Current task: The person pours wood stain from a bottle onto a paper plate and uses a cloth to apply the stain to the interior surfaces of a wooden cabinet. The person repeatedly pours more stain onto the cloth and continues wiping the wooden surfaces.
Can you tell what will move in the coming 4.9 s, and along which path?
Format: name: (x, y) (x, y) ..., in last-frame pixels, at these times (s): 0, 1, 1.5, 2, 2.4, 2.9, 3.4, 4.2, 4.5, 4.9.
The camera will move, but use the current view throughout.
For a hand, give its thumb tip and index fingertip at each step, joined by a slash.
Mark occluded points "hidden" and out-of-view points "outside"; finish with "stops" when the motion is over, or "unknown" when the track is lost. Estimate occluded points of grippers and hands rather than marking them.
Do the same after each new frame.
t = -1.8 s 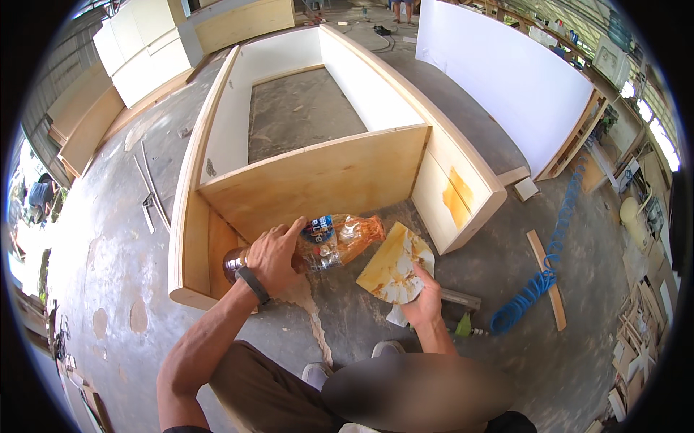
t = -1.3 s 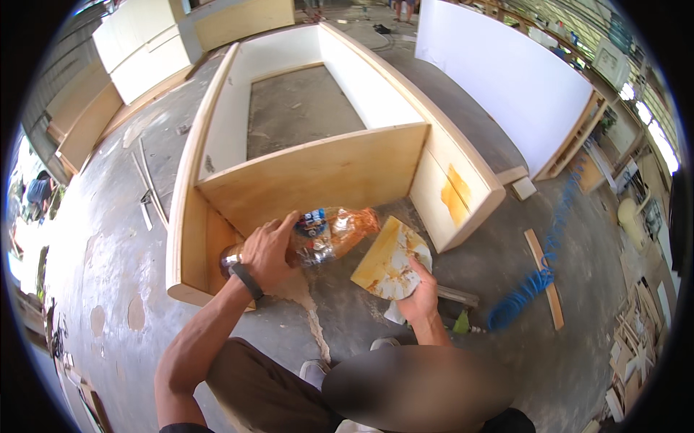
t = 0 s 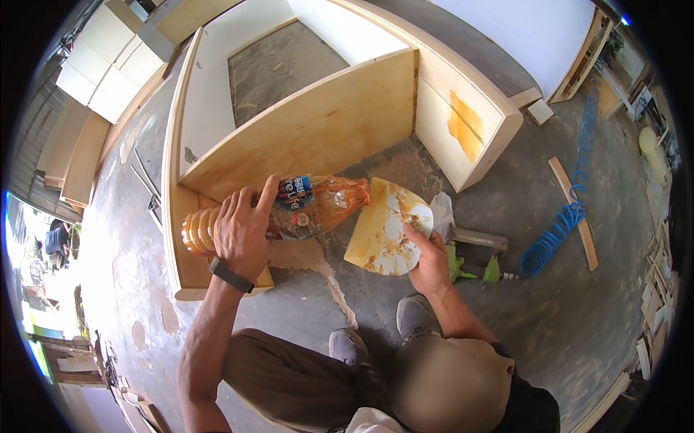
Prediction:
plastic bottle of amber liquid: (280, 212) (277, 212) (279, 213) (286, 216) (291, 209) (272, 173) (235, 183) (94, 300) (142, 354) (188, 345)
stained white flat spreader: (388, 227) (383, 230) (381, 227) (403, 197) (392, 206) (431, 180) (472, 148) (490, 165) (476, 189) (469, 154)
left hand: (262, 218)/(274, 178) (257, 216)/(271, 178) (263, 229)/(271, 179) (271, 231)/(278, 182) (287, 237)/(276, 182) (291, 221)/(255, 164) (260, 226)/(220, 170) (100, 309)/(93, 298) (139, 346)/(126, 352) (194, 332)/(180, 345)
right hand: (409, 228)/(399, 220) (400, 231)/(389, 229) (399, 228)/(387, 224) (421, 205)/(414, 192) (398, 214)/(392, 193) (460, 184)/(446, 165) (487, 176)/(469, 158) (498, 203)/(494, 187) (476, 225)/(475, 205) (481, 194)/(483, 182)

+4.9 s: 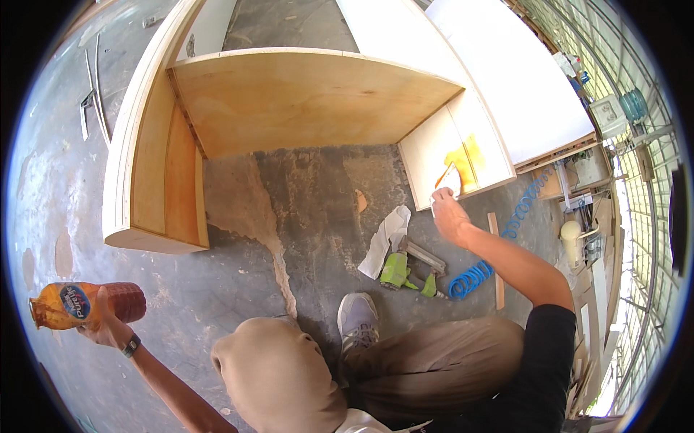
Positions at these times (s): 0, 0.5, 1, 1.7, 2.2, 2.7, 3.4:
plastic bottle of amber liquid: (87, 304) (103, 302) (112, 306) stops
stained white flat spreader: (447, 184) (464, 146) (462, 114) (458, 111) (464, 111) (477, 117) (510, 152)
left hand: (97, 287)/(77, 303) (115, 282)/(95, 303) (126, 284)/(103, 300) (129, 283)/(108, 296) (127, 284)/(107, 297) (129, 285)/(109, 298) (129, 284)/(111, 294)
right hand: (445, 219)/(447, 210) (454, 161)/(457, 148) (454, 132)/(456, 118) (445, 130)/(450, 121) (448, 136)/(456, 132) (458, 132)/(465, 128) (491, 166)/(496, 159)

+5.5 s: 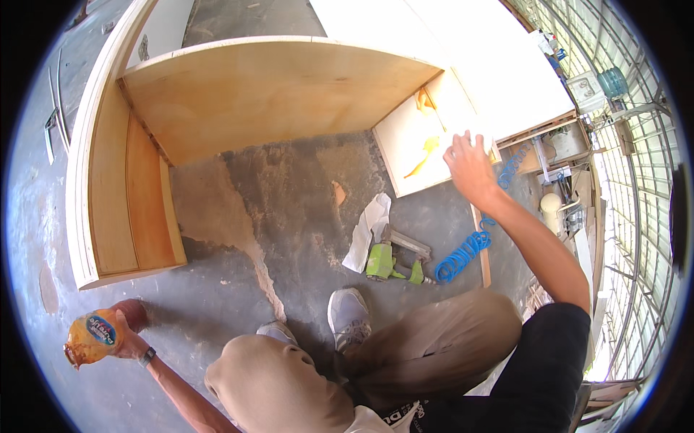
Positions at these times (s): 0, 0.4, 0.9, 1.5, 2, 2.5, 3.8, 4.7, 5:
plastic bottle of amber liquid: (103, 330) (100, 337) (100, 341) (102, 341) (101, 350) (102, 355) (101, 360) (104, 339) (104, 339)
stained white flat spreader: (470, 143) (446, 154) (438, 162) (425, 193) (408, 161) (395, 141) (388, 129) (417, 131) (413, 106)
right hand: (455, 165)/(454, 149) (432, 176)/(432, 160) (414, 180)/(421, 173) (410, 216)/(417, 214) (396, 177)/(403, 173) (384, 161)/(391, 156) (383, 148)/(387, 142) (401, 152)/(407, 146) (407, 127)/(412, 119)

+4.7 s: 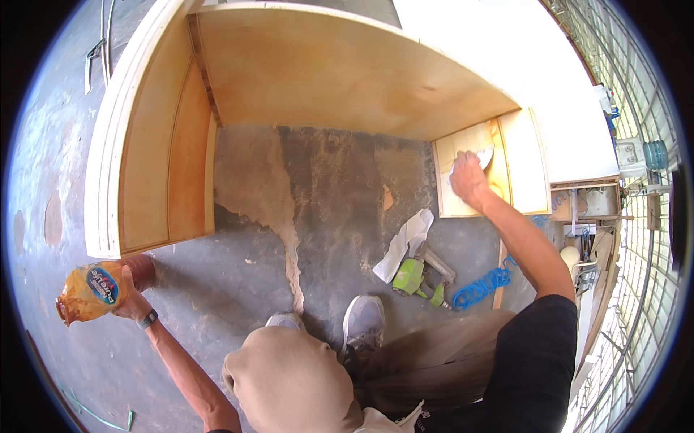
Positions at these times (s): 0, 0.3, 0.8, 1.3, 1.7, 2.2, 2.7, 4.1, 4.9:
plastic bottle of amber liquid: (103, 287) (104, 287) (102, 285) (101, 287) (103, 286) (100, 286) (101, 288) (98, 305) (97, 325)
stained white flat spreader: (477, 159) (481, 134) (493, 165) (488, 131) (485, 209) (447, 181) (457, 160) (447, 191) (444, 164)
left hand: (121, 267)/(104, 273) (121, 266)/(101, 276) (120, 266)/(103, 275) (119, 267)/(100, 275) (122, 265)/(101, 274) (121, 265)/(101, 274) (119, 269)/(99, 274) (113, 277)/(97, 283) (110, 285)/(92, 294)
right hand: (458, 175)/(464, 171) (471, 153)/(477, 147) (466, 178)/(474, 180) (475, 145)/(481, 142) (471, 223)/(479, 221) (443, 200)/(444, 184) (444, 174)/(450, 170) (456, 181)/(459, 182) (452, 163)/(448, 167)

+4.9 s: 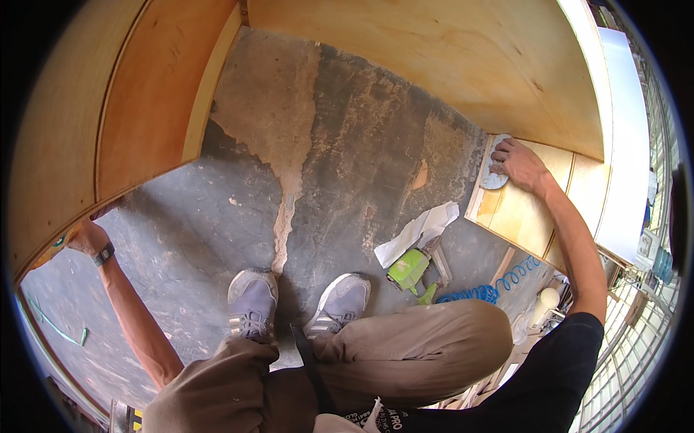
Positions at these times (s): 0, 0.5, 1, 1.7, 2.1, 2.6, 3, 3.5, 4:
plastic bottle of amber liquid: (59, 245) (59, 246) hidden hidden hidden hidden hidden (61, 220) (64, 213)
stained white flat spreader: (494, 166) (491, 164) (495, 176) (491, 169) (498, 181) (484, 193) (491, 197) (481, 203) (480, 225)
right hand: (503, 168)/(496, 170) (498, 170)/(493, 171) (505, 170)/(507, 171) (496, 173)/(491, 172) (504, 171)/(509, 173) (489, 199)/(485, 196) (495, 203)/(496, 202) (486, 212)/(486, 208) (483, 235)/(482, 230)

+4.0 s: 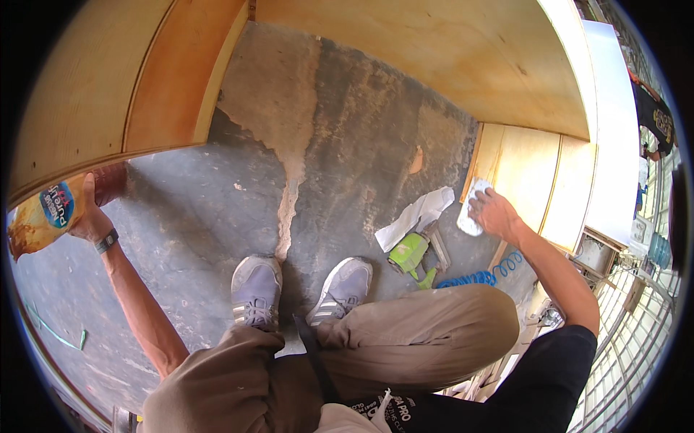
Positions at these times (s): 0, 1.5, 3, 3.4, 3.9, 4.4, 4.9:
plastic bottle of amber liquid: (62, 207) (59, 211) (66, 197) (64, 199) (68, 194) (68, 191) (68, 188)
stained white flat spreader: (473, 208) (476, 157) (511, 151) (503, 147) (490, 204) (549, 156) (550, 206)
right hand: (477, 217)/(475, 213) (486, 153)/(490, 158) (489, 166)/(496, 166) (476, 158)/(483, 159) (481, 212)/(486, 211) (521, 167)/(526, 170) (516, 212)/(524, 214)

